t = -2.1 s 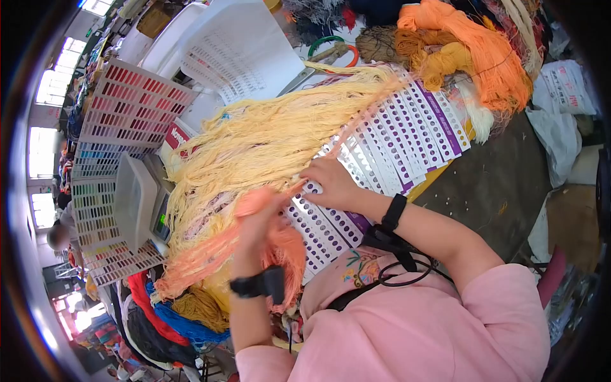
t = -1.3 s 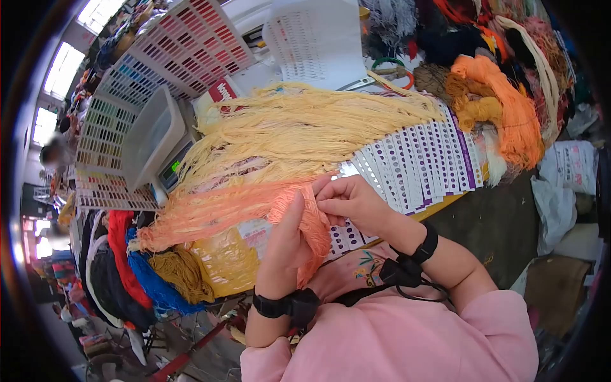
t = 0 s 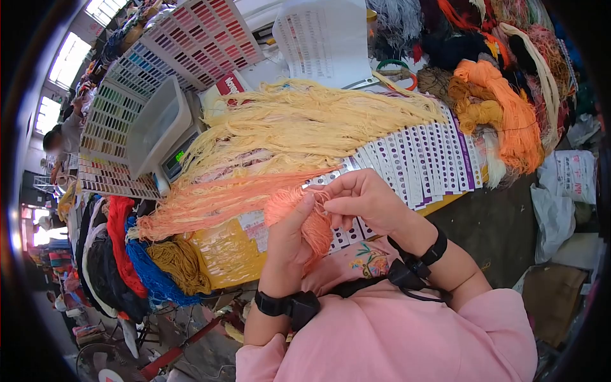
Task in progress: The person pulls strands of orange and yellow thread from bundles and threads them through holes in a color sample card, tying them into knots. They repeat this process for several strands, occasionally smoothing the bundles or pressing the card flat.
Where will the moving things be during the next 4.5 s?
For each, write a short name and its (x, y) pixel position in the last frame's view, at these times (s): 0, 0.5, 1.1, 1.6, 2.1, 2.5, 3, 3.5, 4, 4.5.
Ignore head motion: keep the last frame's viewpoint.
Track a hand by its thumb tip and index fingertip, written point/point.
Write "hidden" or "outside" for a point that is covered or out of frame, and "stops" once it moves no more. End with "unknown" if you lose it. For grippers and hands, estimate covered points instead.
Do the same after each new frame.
peach-orange thread skein: (305, 216) (311, 219) (313, 217) (238, 281) (319, 173) (321, 165) (327, 173) (220, 221) (311, 200) (312, 201)
peach-orange thread strand: (321, 195) (328, 195) (327, 191) (442, 151) (391, 130) (389, 139) (390, 140) (269, 167) hidden hidden
left hand: (306, 195)/(322, 191) (305, 197)/(321, 194) (314, 194)/(328, 186) (170, 259)/(175, 254) (360, 161)/(362, 167) (353, 162)/(354, 169) (339, 161)/(348, 158) (170, 167)/(177, 163) (294, 167)/(321, 160) (315, 180)/(330, 169)
right hand: (329, 203)/(324, 205) (343, 196)/(338, 198) (336, 196)/(331, 199) (532, 103)/(529, 101) (372, 154)/(376, 151) (364, 180)/(361, 159) (368, 162)/(364, 157) (356, 170)/(358, 153) (340, 177)/(339, 179) (344, 181)/(335, 183)

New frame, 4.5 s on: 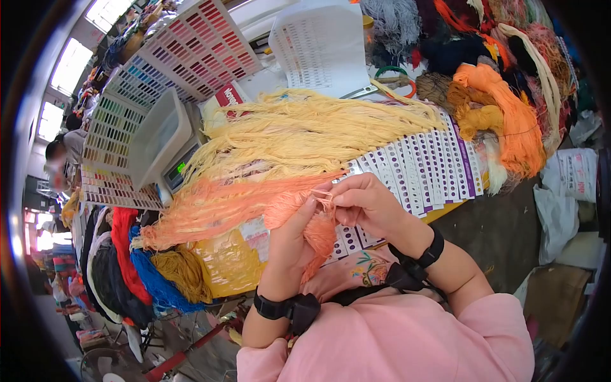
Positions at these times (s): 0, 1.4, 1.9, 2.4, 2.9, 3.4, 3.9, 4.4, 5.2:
peach-orange thread skein: (307, 218) (313, 224) (317, 221) (317, 220) (234, 273) (313, 179) (324, 170) (343, 170) (306, 211)
peach-orange thread strand: (323, 196) (331, 193) (330, 192) (326, 187) (446, 134) (402, 128) (411, 133) (407, 139) hidden
left hand: (310, 198)/(325, 186) (305, 199)/(321, 190) (309, 196)/(328, 189) (308, 193)/(323, 184) (169, 264)/(173, 259) (360, 168)/(362, 171) (362, 168)/(363, 173) (362, 169)/(366, 170) (286, 166)/(309, 162)
right hand: (338, 199)/(329, 201) (347, 192)/(340, 196) (330, 198)/(325, 204) (332, 191)/(327, 196) (503, 103)/(501, 101) (378, 157)/(379, 156) (372, 184)/(371, 165) (378, 167)/(375, 164) (362, 168)/(363, 167)

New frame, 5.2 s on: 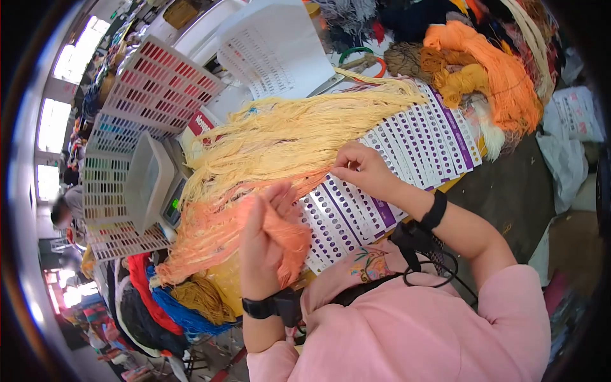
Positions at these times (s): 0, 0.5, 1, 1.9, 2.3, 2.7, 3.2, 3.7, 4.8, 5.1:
peach-orange thread skein: (284, 234) (292, 220) (291, 221) (298, 222) (298, 222) (291, 218) (295, 222) (262, 275) (308, 179) (311, 176)
peach-orange thread strand: hidden hidden (302, 197) (303, 195) (303, 195) (303, 192) (299, 193) (395, 145) (394, 112) (393, 115)
left hand: (253, 197)/(277, 183) (272, 197)/(308, 177) (283, 197)/(305, 179) (287, 194)/(304, 183) (286, 194)/(305, 181) (303, 206)/(299, 185) (282, 205)/(296, 191) (204, 290)/(205, 286) (346, 161)/(350, 163) (322, 159)/(331, 156)
right hand: (336, 172)/(338, 171) (307, 200)/(303, 205) (318, 192)/(313, 197) (311, 201)/(311, 206) (314, 199)/(313, 204) (312, 196)/(313, 199) (314, 195)/(313, 197) (464, 72)/(458, 75) (359, 175)/(356, 154) (361, 163)/(357, 153)

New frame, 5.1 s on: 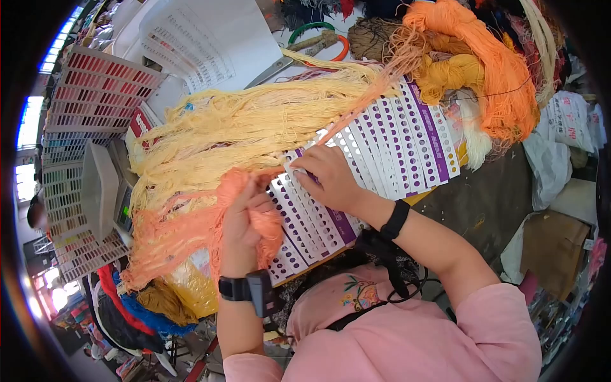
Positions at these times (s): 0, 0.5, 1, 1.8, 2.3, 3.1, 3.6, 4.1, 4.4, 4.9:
peach-orange thread skein: (239, 201) (240, 218) (172, 255) (202, 279) (199, 296) (209, 323) (216, 306) (216, 296) (217, 285) (215, 264)
peach-orange thread strand: (348, 117) (333, 133) (202, 194) hidden hidden hidden hidden hidden hidden hidden
peach-orange thread strand: hidden hidden hidden hidden (254, 286) (255, 311) (263, 292) (265, 277) (263, 267) (277, 241)
left hand: (252, 177)/(263, 174) (237, 184)/(241, 175) (102, 230)/(109, 221) (244, 277)/(264, 239) (246, 297)/(261, 266) (230, 328)/(247, 294) (233, 308)/(256, 270) (231, 292)/(261, 254) (249, 276)/(259, 245) (187, 269)/(184, 262)
right hand: (304, 178)/(298, 166) (308, 168)/(301, 167) (296, 187)/(295, 162) (278, 267)/(275, 267) (263, 302)/(260, 302) (263, 320)/(269, 320) (272, 302)/(272, 304) (266, 295)/(269, 298) (271, 280)/(270, 284) (341, 213)/(338, 222)

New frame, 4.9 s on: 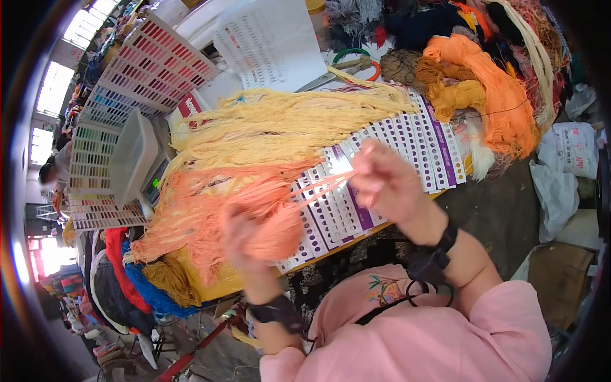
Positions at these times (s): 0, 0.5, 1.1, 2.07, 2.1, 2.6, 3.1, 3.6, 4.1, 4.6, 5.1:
peach-orange thread skein: (253, 218) (231, 197) (266, 177) (246, 192) (233, 193) (260, 206) (256, 224) stops
peach-orange thread strand: (323, 185) (427, 79) (407, 111) (292, 161) (276, 164) hidden hidden hidden hidden hidden hidden
left hand: (226, 218)/(225, 210) (252, 176)/(260, 171) (339, 155)/(340, 154) (212, 171)/(220, 164) (193, 172)/(199, 165) (285, 185)/(304, 174) (280, 206)/(311, 188) (275, 210)/(307, 191) (282, 217)/(304, 194) (270, 220)/(304, 195) (277, 220)/(306, 192)
right hand: (376, 156)/(374, 160) (395, 108)/(389, 105) (345, 166)/(346, 148) (342, 163)/(345, 144) (343, 163)/(345, 144) (339, 175)/(341, 171) (323, 194)/(319, 201) (316, 209)/(314, 213) (309, 208)/(309, 215) (322, 198)/(319, 209) (324, 194)/(322, 205)

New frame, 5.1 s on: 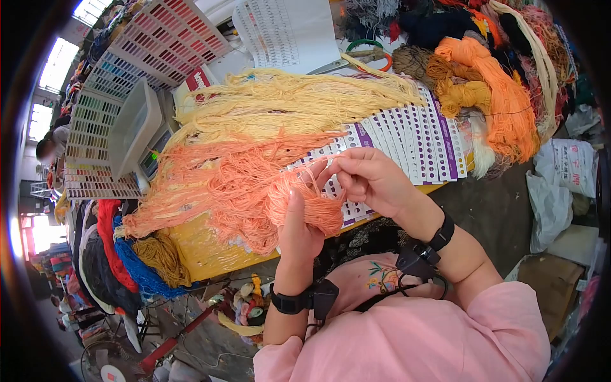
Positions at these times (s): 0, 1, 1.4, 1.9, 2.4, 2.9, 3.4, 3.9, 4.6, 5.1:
peach-orange thread skein: (265, 194) (268, 191) (268, 181) (189, 208) (279, 146) (282, 145) (288, 140) (221, 170) (275, 181) (272, 185)
peach-orange thread strand: (317, 169) (316, 171) (341, 178) (498, 98) (434, 105) (434, 110) (428, 118) (285, 138) hidden hidden
left hand: (289, 186)/(318, 163) (303, 178)/(317, 167) (306, 171)/(309, 181) (146, 220)/(144, 211) (372, 131)/(372, 136) (359, 127)/(361, 132) (365, 132)/(368, 136) (167, 141)/(170, 138) (309, 164)/(334, 153) (310, 173)/(334, 159)
right hand: (340, 162)/(336, 174) (332, 179)/(332, 183) (367, 174)/(366, 176) (544, 80)/(542, 79) (381, 125)/(383, 122) (368, 144)/(369, 126) (374, 133)/(373, 124) (365, 142)/(368, 122) (355, 161)/(350, 166) (348, 168)/(344, 172)

